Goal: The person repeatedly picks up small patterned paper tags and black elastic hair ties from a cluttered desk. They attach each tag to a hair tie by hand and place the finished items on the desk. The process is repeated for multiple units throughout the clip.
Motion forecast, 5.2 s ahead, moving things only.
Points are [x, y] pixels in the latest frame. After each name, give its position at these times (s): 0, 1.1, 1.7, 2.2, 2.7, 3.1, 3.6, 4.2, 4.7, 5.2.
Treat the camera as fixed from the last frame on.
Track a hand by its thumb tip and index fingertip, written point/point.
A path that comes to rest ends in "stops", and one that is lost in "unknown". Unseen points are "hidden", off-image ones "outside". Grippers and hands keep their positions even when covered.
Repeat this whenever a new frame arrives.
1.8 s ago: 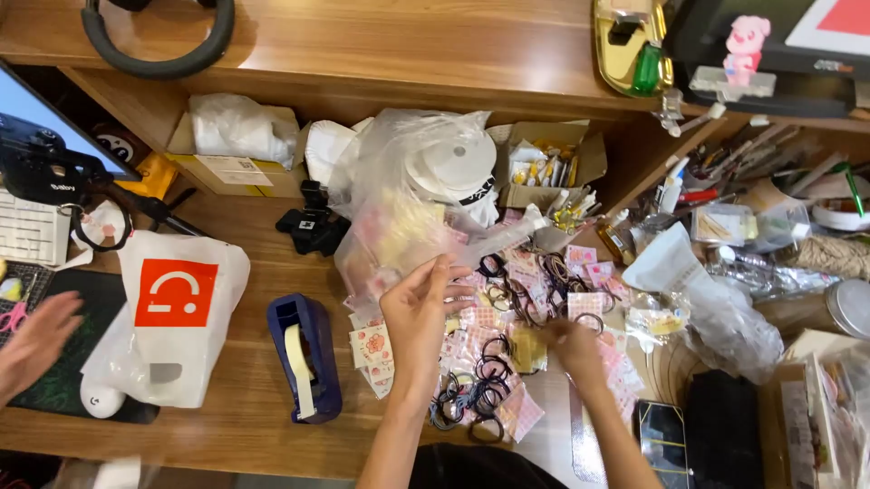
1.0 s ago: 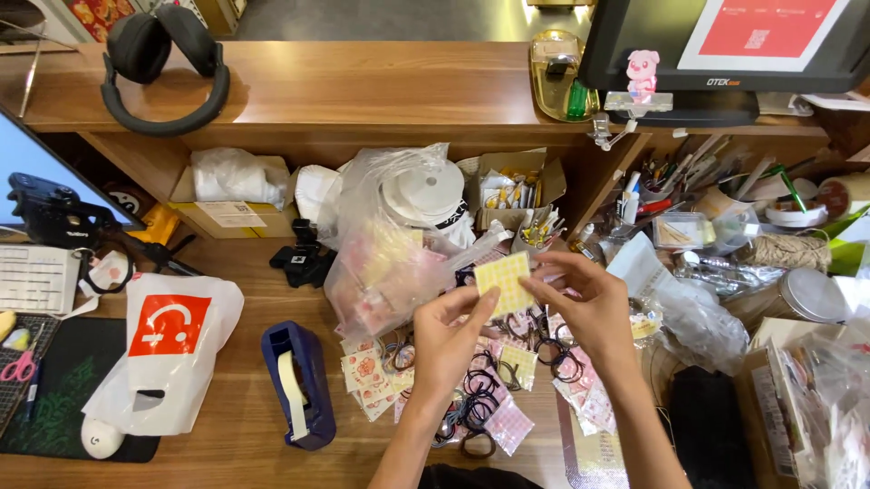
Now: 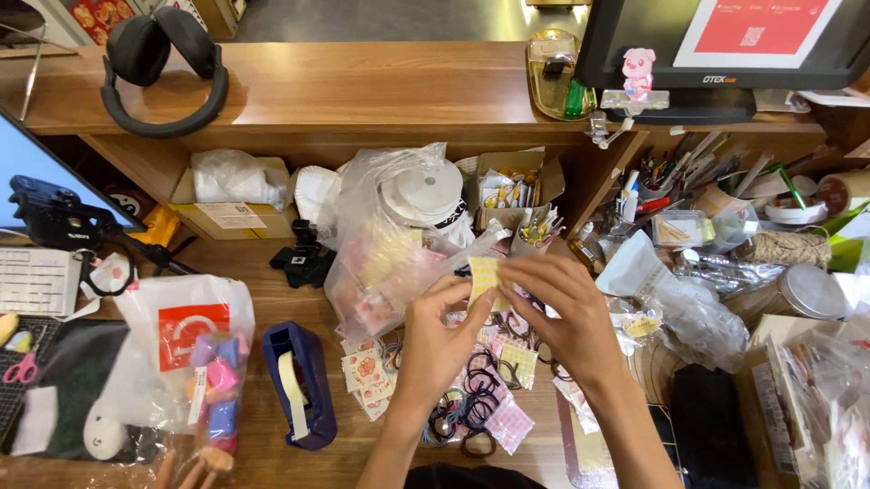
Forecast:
yellow gingham packet: [485, 280] [483, 312] [487, 317] [485, 308] [418, 275] [404, 282] [418, 293] [464, 297] [483, 311] [479, 309]
tan hair tie: hidden hidden hidden hidden hidden [514, 354] [520, 316] [515, 318] [525, 315] [528, 295]
left hand: [498, 297]/[505, 280] [497, 309]/[501, 314] [502, 320]/[504, 335] [489, 321]/[489, 316] [447, 280]/[446, 290] [444, 286]/[421, 264] [451, 290]/[442, 283] [489, 302]/[487, 286] [515, 318]/[495, 276] [514, 315]/[503, 277]
right hand: [505, 293]/[495, 271] [503, 315]/[493, 293] [506, 324]/[502, 308] [528, 293]/[525, 281] [501, 332]/[503, 328] [507, 352]/[507, 347] [521, 311]/[519, 292] [502, 289]/[498, 280] [513, 286]/[516, 273] [556, 277]/[514, 280]

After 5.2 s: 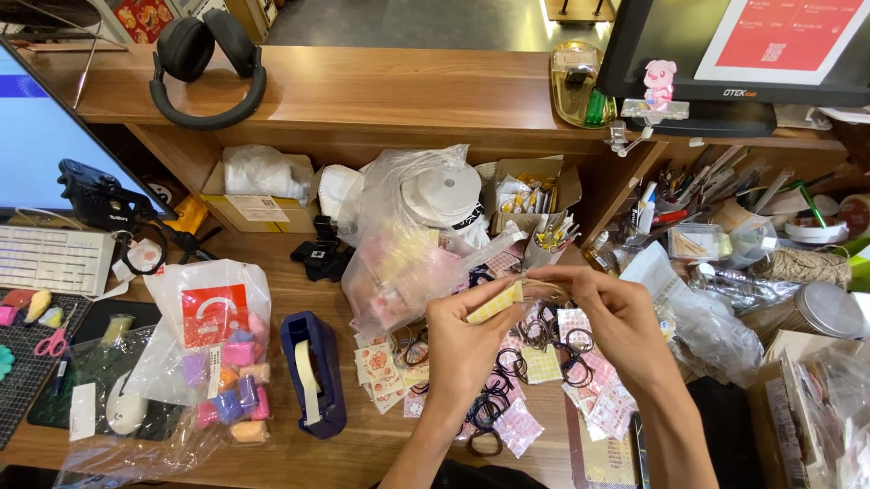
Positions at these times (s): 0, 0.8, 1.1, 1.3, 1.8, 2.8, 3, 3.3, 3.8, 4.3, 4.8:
yellow gingham packet: [495, 302] [501, 298] [506, 299] [509, 302] [517, 305] [538, 295] [543, 297] [545, 296] [534, 289] [528, 291] [533, 296]
tan hair tie: [544, 289] [563, 284] [559, 281] [559, 284] [553, 280] hidden hidden hidden hidden hidden hidden
left hand: [528, 308]/[519, 272] [550, 302]/[540, 277] [556, 306]/[543, 278] [559, 313]/[547, 281] [544, 306]/[535, 272] [532, 299]/[533, 279] [536, 306]/[534, 279] [540, 303]/[537, 277] [528, 291]/[532, 279] [524, 293]/[512, 276] [545, 303]/[545, 287]
right hand: [572, 272]/[530, 275] [534, 295]/[535, 282] [535, 294]/[547, 271] [538, 296]/[548, 279] [548, 286]/[551, 278] [554, 292]/[545, 285] [536, 305]/[523, 298] [549, 299]/[534, 294] [544, 304]/[529, 284] [549, 305]/[541, 295] [561, 293]/[560, 270]

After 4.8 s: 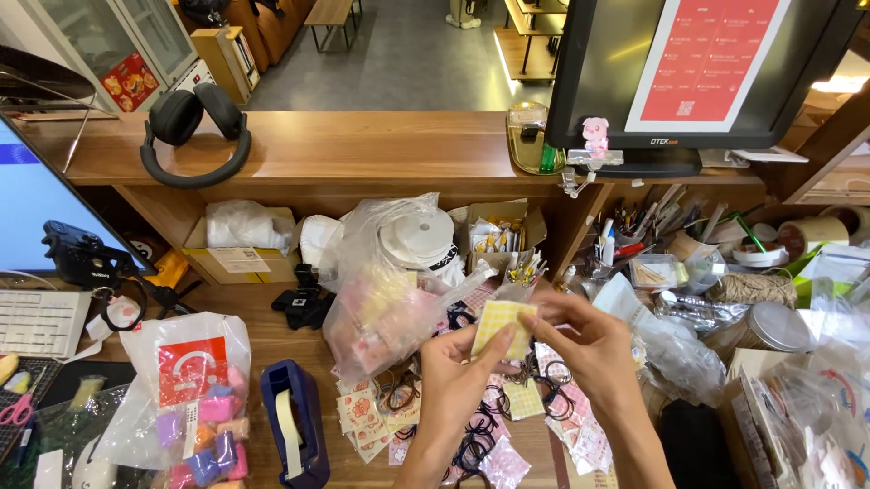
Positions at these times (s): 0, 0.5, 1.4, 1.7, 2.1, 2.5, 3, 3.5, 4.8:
yellow gingham packet: [503, 329] [506, 311] [447, 277] [423, 290] [448, 295] [484, 309] [470, 302] [464, 306] [397, 283]
left hand: [514, 334]/[514, 319] [506, 304]/[519, 305] [447, 281]/[462, 277] [423, 294]/[436, 289] [450, 304]/[447, 281] [482, 313]/[490, 296] [474, 305]/[482, 289] [455, 296]/[476, 309] [367, 309]/[377, 301]
right hand: [527, 323]/[526, 303] [531, 298]/[526, 301] [498, 242]/[480, 257] [473, 245]/[457, 266] [488, 263]/[476, 269] [516, 295]/[511, 291] [496, 291]/[493, 284] [490, 291]/[499, 266] [453, 268]/[451, 261]

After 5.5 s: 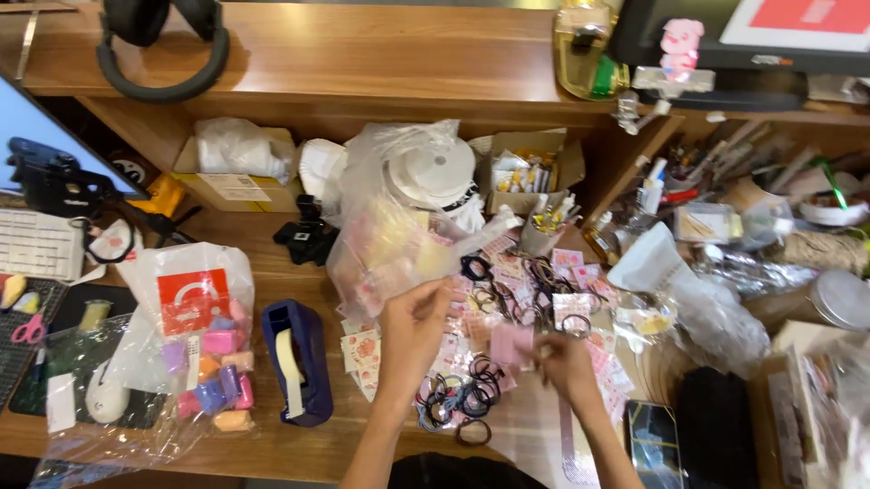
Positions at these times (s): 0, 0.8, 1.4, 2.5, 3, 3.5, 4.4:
pink gingham packet: [511, 346] [504, 310] [498, 313] [329, 286] [354, 285] [407, 296] [473, 303]
pinkish-brown hair tie: hidden hidden hidden [422, 344] [413, 347] [458, 310] [507, 295]
left hand: [453, 288]/[465, 284] [516, 328]/[521, 302] [492, 315]/[495, 297] [352, 274]/[326, 251] [375, 273]/[360, 253] [436, 283]/[423, 264] [489, 302]/[489, 284]
right hand: [525, 350]/[526, 356] [523, 322]/[518, 306] [515, 295]/[515, 287] [425, 344]/[428, 339] [431, 367]/[426, 351] [499, 286]/[493, 283] [503, 306]/[504, 293]

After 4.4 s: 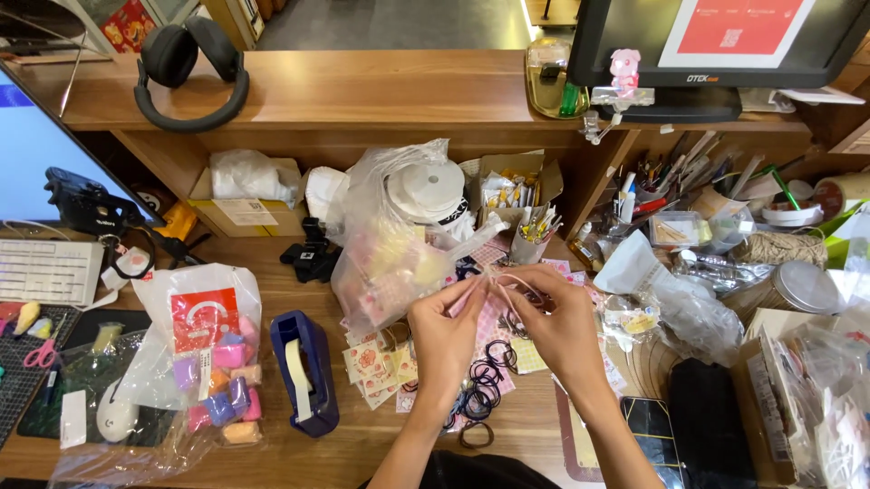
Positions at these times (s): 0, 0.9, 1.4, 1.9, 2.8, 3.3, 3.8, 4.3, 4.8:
pink gingham packet: [470, 292] [490, 299] [495, 306] [503, 302] [503, 305] [512, 300] [515, 282] [526, 283] [509, 269]
pinkish-brown hair tie: [500, 281] [521, 290] [523, 304] [518, 301] hidden hidden hidden hidden hidden
left hand: [484, 289]/[484, 275] [510, 305]/[494, 276] [524, 316]/[506, 278] [526, 317]/[499, 275] [527, 315]/[507, 278] [547, 316]/[523, 276] [520, 295]/[511, 277] [522, 294]/[520, 270] [515, 293]/[514, 275]
right hand: [497, 291]/[497, 279] [511, 290]/[513, 285] [521, 310]/[517, 297] [519, 294]/[514, 291] [519, 305]/[510, 303] [530, 296]/[528, 310] [518, 297]/[506, 288] [521, 306]/[505, 311] [540, 275]/[549, 247]

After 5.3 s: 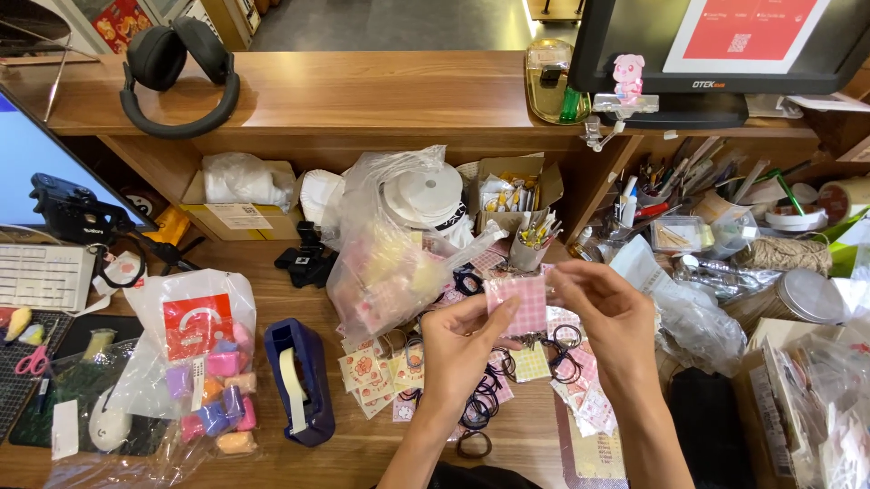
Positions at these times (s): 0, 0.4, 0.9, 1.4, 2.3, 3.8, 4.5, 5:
pink gingham packet: [517, 306] [519, 303] [519, 302] [515, 301] [492, 305] hidden hidden hidden
peach gingham packet: hidden hidden hidden hidden hidden [486, 340] [488, 288] [499, 301]
brown hair tie: hidden hidden hidden hidden hidden [501, 354] [517, 327] [517, 329]
left hand: [517, 307]/[516, 287] [524, 312]/[523, 291] [527, 312]/[523, 289] [510, 299]/[520, 292] [470, 293]/[482, 283] [418, 286]/[426, 280] [490, 301]/[476, 280] [500, 299]/[506, 284]
right hand: [555, 281]/[553, 268] [556, 283]/[544, 282] [549, 286]/[545, 279] [553, 281]/[552, 268] [516, 295]/[512, 291] [505, 333]/[503, 332] [507, 293]/[517, 286] [510, 295]/[507, 287]

